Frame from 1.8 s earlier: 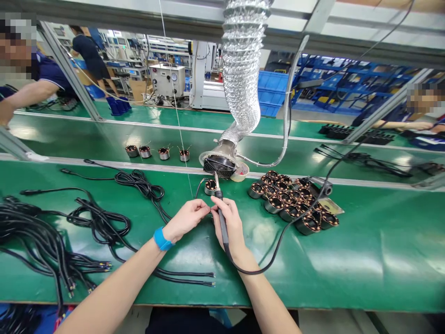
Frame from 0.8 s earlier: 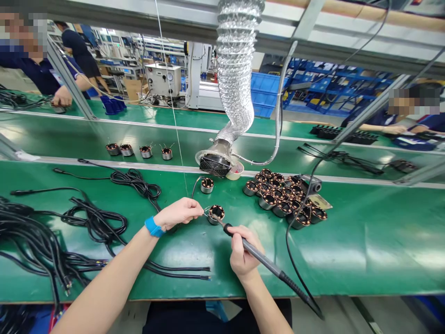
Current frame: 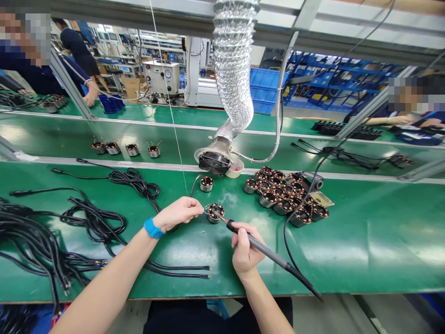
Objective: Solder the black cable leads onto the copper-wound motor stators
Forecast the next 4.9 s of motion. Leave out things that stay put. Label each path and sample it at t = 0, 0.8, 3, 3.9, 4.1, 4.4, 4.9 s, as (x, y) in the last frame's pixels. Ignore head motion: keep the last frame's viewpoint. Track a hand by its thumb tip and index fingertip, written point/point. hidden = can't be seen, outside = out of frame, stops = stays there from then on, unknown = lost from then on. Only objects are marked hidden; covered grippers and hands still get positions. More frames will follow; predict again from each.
soldering iron: (256, 244) (256, 245) hidden (237, 231) (244, 236) (255, 244) (364, 321)
bunch of copper-wound stators: (124, 148) (124, 148) hidden hidden (154, 152) (167, 175) (215, 259)

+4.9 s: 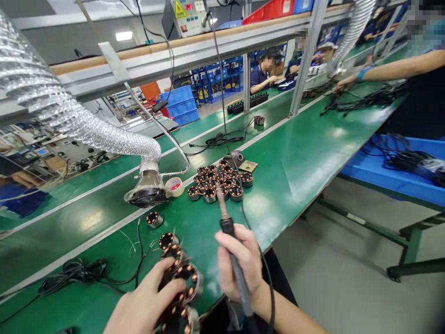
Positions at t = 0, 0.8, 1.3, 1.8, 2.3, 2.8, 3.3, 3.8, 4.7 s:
soldering iron: (235, 263) (294, 276) (267, 274) (230, 265) (230, 262) (231, 262) (231, 262) (229, 262) (166, 249)
bunch of copper-wound stators: (178, 288) (186, 202) stops
bundled black cable: (82, 272) (82, 272) (82, 272) (82, 272) (82, 272) (82, 272) (82, 272) (82, 272) (66, 274)
left hand: (189, 331)/(198, 289) (220, 211)/(219, 213) (202, 245)/(205, 248) (170, 248)/(173, 248) (170, 248)/(172, 253) (171, 245)/(173, 250) (177, 238)/(180, 237) (174, 246)/(179, 241) (144, 256)/(148, 267)
right hand: (225, 248)/(218, 237) (275, 251)/(274, 240) (249, 251)/(248, 242) (219, 250)/(212, 239) (221, 249)/(214, 238) (221, 249)/(213, 237) (221, 250)/(214, 239) (219, 249)/(210, 238) (161, 255)/(145, 242)

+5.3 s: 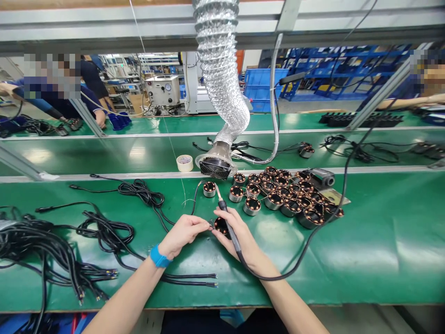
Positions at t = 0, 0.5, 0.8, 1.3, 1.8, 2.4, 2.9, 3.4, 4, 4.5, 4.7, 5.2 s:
soldering iron: (231, 230) (226, 237) (246, 230) (278, 232) (289, 236) (315, 233) (320, 233) (326, 237) (327, 236) (313, 232) (307, 230) (306, 232)
tape roll with red inside: (184, 163) (184, 163) (181, 164) (164, 149) (334, 192) (342, 218) (339, 220) (338, 219) (328, 218) (309, 216) (294, 212) (258, 170)
left hand: (213, 223)/(212, 231) (213, 219)/(211, 230) (173, 168)/(172, 165) (164, 155)/(161, 156) (273, 193)/(267, 195) (275, 213)/(281, 214) (256, 180)/(249, 180) (267, 193)/(263, 191) (275, 185)/(273, 184) (294, 229)/(320, 201) (276, 217)/(301, 200) (263, 179)/(253, 164)
right hand: (217, 231)/(214, 212) (219, 227)/(210, 221) (235, 220)/(235, 207) (267, 215)/(273, 209) (276, 217)/(291, 211) (312, 212)/(325, 207) (320, 216)/(331, 209) (325, 217)/(339, 211) (323, 217)/(337, 213) (309, 214)/(319, 207) (303, 211)/(311, 204) (302, 212)/(309, 206)

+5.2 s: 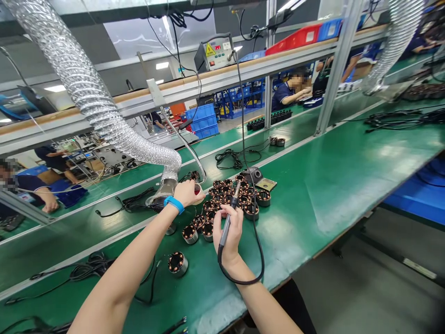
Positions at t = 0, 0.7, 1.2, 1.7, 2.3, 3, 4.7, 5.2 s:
soldering iron: (227, 227) (222, 228) (211, 231) (211, 232) (211, 231) (213, 229) (197, 237) (184, 248)
copper-wound stator: (178, 263) (178, 263) (178, 263) (178, 263) (175, 261) (165, 234) (46, 245) (46, 245)
bundled black cable: (94, 269) (94, 269) (94, 269) (94, 269) (94, 269) (94, 261) hidden (6, 255)
bundled black cable: (38, 333) (38, 333) (38, 333) (38, 333) (38, 333) (38, 333) (38, 333) (60, 332)
left hand: (205, 195)/(194, 186) (194, 186)/(185, 182) (147, 248)/(153, 247) (147, 249)/(146, 255) (180, 275)/(176, 253) (170, 241)/(171, 227) unknown
right hand: (221, 212)/(221, 206) (217, 214)/(215, 208) (205, 219)/(202, 214) (205, 219)/(202, 213) (205, 219)/(202, 214) (206, 219)/(203, 213) (187, 233)/(186, 223) (181, 245)/(170, 238)

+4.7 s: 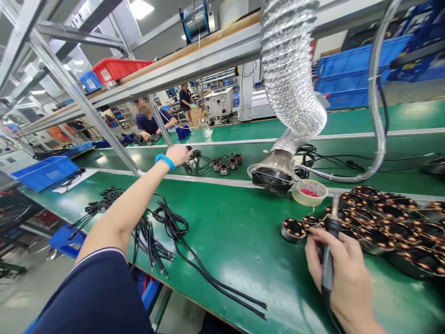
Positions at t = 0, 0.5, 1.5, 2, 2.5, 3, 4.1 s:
soldering iron: (328, 260) (290, 250) (303, 262) (296, 269) (291, 257) (288, 250) (294, 254)
copper-wound stator: (293, 230) (292, 234) (289, 243) (277, 250) (276, 243) stops
bundled black cable: (172, 224) (176, 226) (183, 211) stops
right hand: (307, 241)/(309, 228) (285, 242)/(275, 226) (287, 248)/(284, 236) (278, 258)/(277, 243) (274, 249)/(275, 235) (275, 247)/(272, 231) (277, 250)/(276, 232)

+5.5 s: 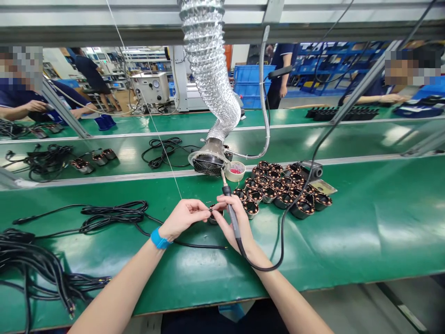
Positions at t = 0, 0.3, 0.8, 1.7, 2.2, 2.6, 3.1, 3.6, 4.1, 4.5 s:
soldering iron: (233, 216) (225, 214) (214, 216) (228, 214) (247, 214) (246, 212) (250, 213) (247, 213) stops
left hand: (212, 213)/(209, 216) (206, 204)/(202, 206) (209, 215)/(210, 213) (205, 202)/(202, 207) stops
right hand: (216, 211)/(218, 201) (211, 207)/(211, 202) (204, 209)/(198, 204) (218, 202)/(213, 193) (227, 205)/(219, 206) (227, 203)/(219, 205) (230, 203)/(221, 204) (228, 205)/(220, 205) stops

